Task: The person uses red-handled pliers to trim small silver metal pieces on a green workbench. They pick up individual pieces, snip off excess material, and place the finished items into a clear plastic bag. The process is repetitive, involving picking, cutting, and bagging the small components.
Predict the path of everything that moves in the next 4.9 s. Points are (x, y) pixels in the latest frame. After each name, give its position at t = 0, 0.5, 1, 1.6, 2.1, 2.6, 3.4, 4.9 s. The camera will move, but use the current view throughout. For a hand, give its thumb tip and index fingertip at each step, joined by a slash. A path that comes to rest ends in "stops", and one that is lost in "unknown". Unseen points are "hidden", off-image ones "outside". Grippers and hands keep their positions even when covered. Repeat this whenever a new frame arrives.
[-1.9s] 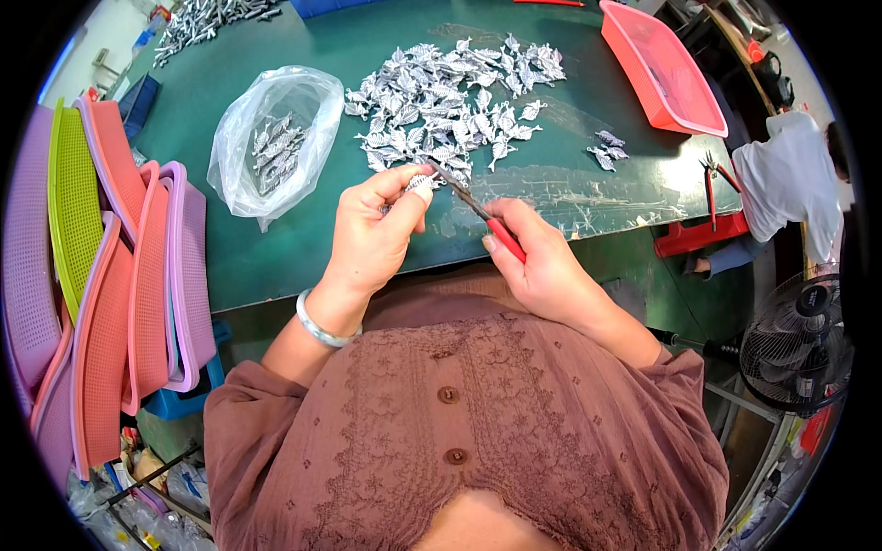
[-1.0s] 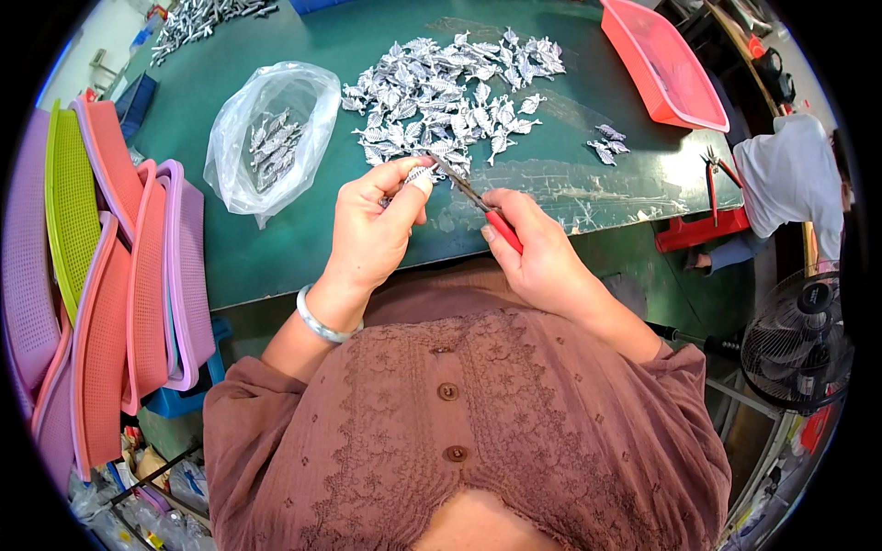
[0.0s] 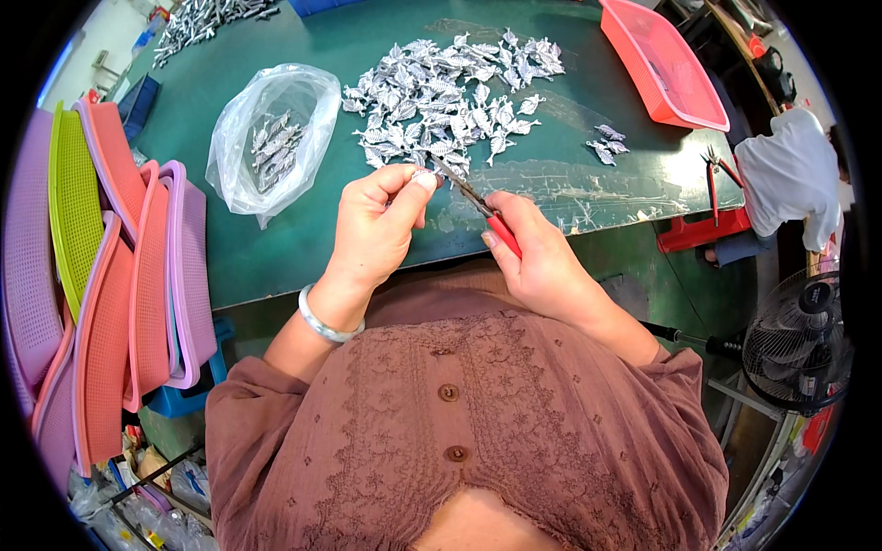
red-handled pliers: (491, 216) (489, 215) (550, 198) (665, 166) (665, 174) stops
silver metal leaf: (427, 176) (428, 174) (400, 158) (432, 184) (439, 212) (434, 195) (433, 197) (424, 195)
left hand: (429, 177)/(440, 184) (431, 176)/(439, 188) (399, 157)/(403, 159) (431, 187)/(439, 183) (437, 210)/(449, 202) (422, 190)/(433, 164) (422, 200)/(429, 189) (391, 174)/(427, 169)
right hand: (488, 240)/(491, 203) (487, 237)/(493, 202) (536, 221)/(547, 180) (651, 167)/(670, 155) (472, 227)/(459, 229) (451, 223)/(442, 227) (467, 204)/(461, 190) (438, 219)/(434, 233)

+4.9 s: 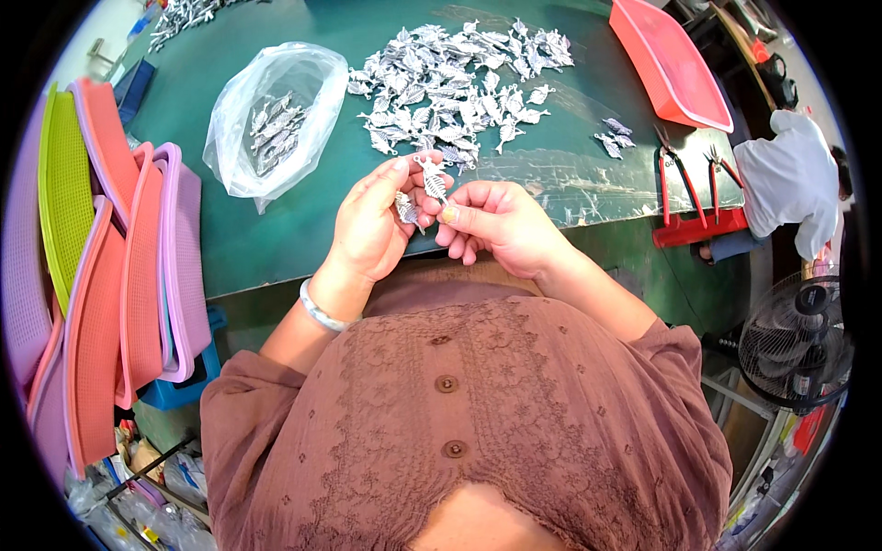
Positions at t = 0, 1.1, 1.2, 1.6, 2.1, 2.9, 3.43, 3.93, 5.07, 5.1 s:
bunch of silver metal leaves: (407, 209) (298, 113) (289, 106) hidden hidden hidden hidden hidden hidden hidden
silver metal leaf: hidden hidden hidden hidden hidden (431, 170) (430, 171) (431, 171) (371, 183) (374, 180)
left hand: (399, 158)/(435, 155) (288, 106)/(291, 88) (303, 97)/(296, 73) (366, 171)/(373, 148) (386, 164)/(381, 157) (406, 157)/(416, 161) (405, 161)/(415, 163) (395, 157)/(430, 158) (403, 171)/(410, 165) (405, 171)/(413, 164)
right hand: (447, 206)/(442, 220) (481, 444)/(421, 439) (519, 453)/(448, 453) (452, 481)/(377, 466) (492, 346)/(499, 321) (456, 198)/(439, 204) (459, 192)/(438, 202) (453, 193)/(448, 202) (449, 141)/(451, 126) (450, 138)/(450, 124)

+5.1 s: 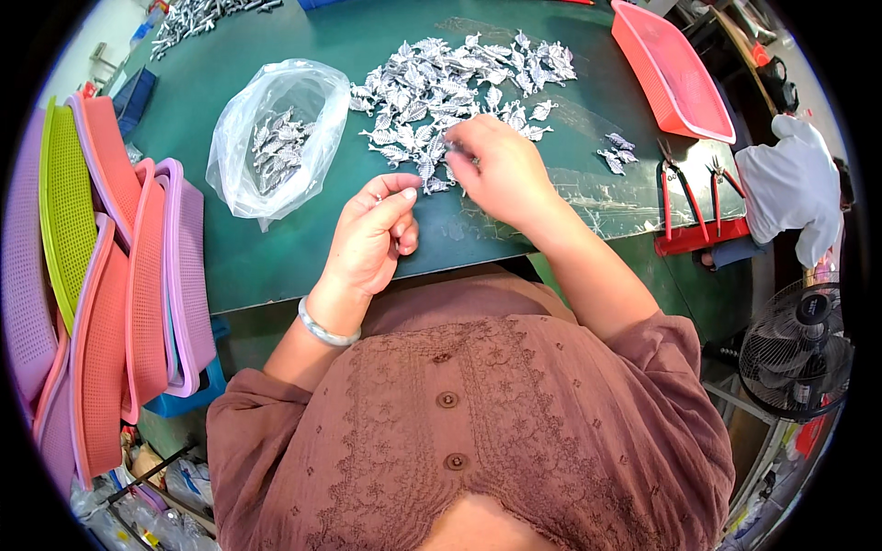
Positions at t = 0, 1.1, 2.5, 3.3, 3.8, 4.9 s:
silver metal leaf: (378, 200) (366, 191) (393, 226) (403, 224) (390, 233) hidden
silver metal leaf: hidden (435, 186) (400, 212) (406, 215) (396, 221) hidden
silver metal leaf: hidden hidden (467, 166) (442, 194) (621, 151) hidden
right hand: (453, 157)/(453, 142) (476, 181)/(458, 201) (489, 172)/(490, 169) (467, 211)/(459, 209) (633, 161)/(633, 160) (468, 194)/(484, 190)

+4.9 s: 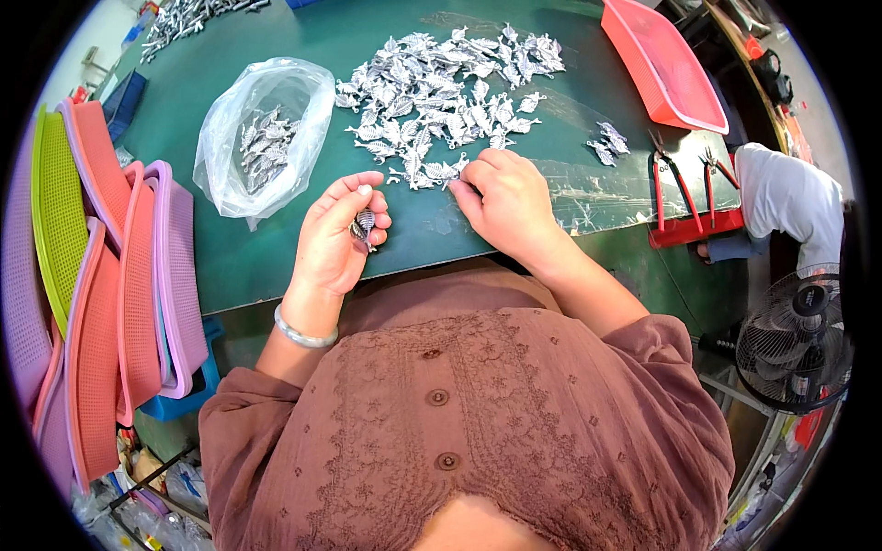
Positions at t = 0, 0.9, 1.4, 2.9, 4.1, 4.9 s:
silver metal leaf: (438, 172) (602, 139) hidden hidden hidden hidden
right hand: (454, 188)/(471, 184) (618, 136)/(624, 141) (419, 189)/(415, 182) (547, 101)/(530, 90) (582, 126)/(587, 111) (603, 124)/(607, 122)

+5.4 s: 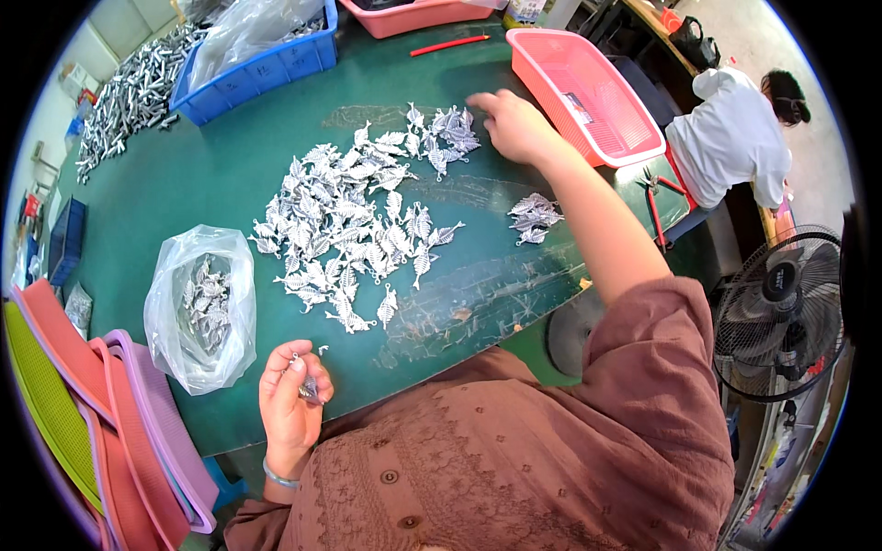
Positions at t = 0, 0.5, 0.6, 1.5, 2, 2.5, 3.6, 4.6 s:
right hand: (488, 121)/(478, 113) (518, 137)/(529, 128) (531, 148)/(541, 137) (528, 184)/(528, 171) (487, 154)/(494, 143) (461, 144)/(481, 134) (481, 140)/(460, 133) (446, 121)/(455, 114)

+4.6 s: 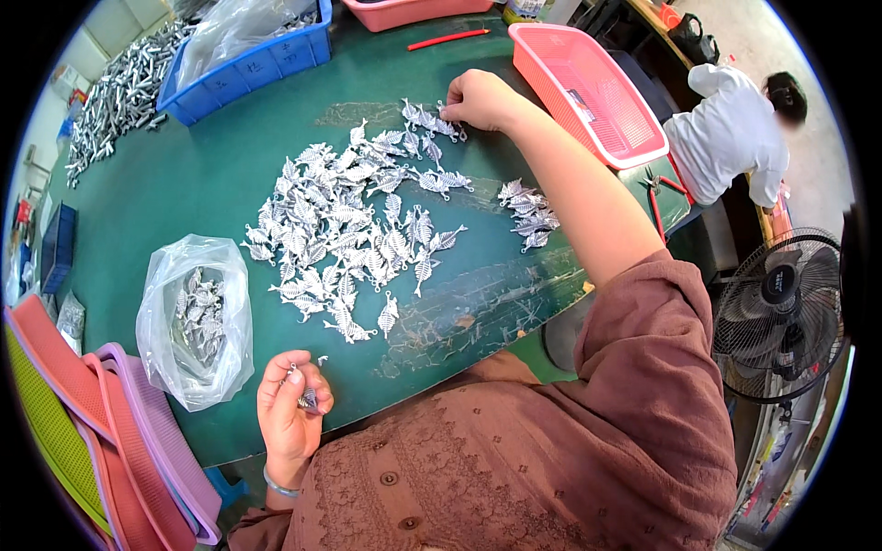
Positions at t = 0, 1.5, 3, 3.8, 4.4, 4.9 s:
silver metal leaf: (444, 112) (475, 110) hidden hidden hidden hidden
silver metal leaf: hidden hidden hidden (403, 162) (432, 163) (432, 163)
right hand: (445, 118)/(454, 111) (433, 156)/(372, 148) (406, 128)/(399, 119) (460, 165)/(416, 162) (466, 157)/(443, 163) (454, 158)/(445, 153)

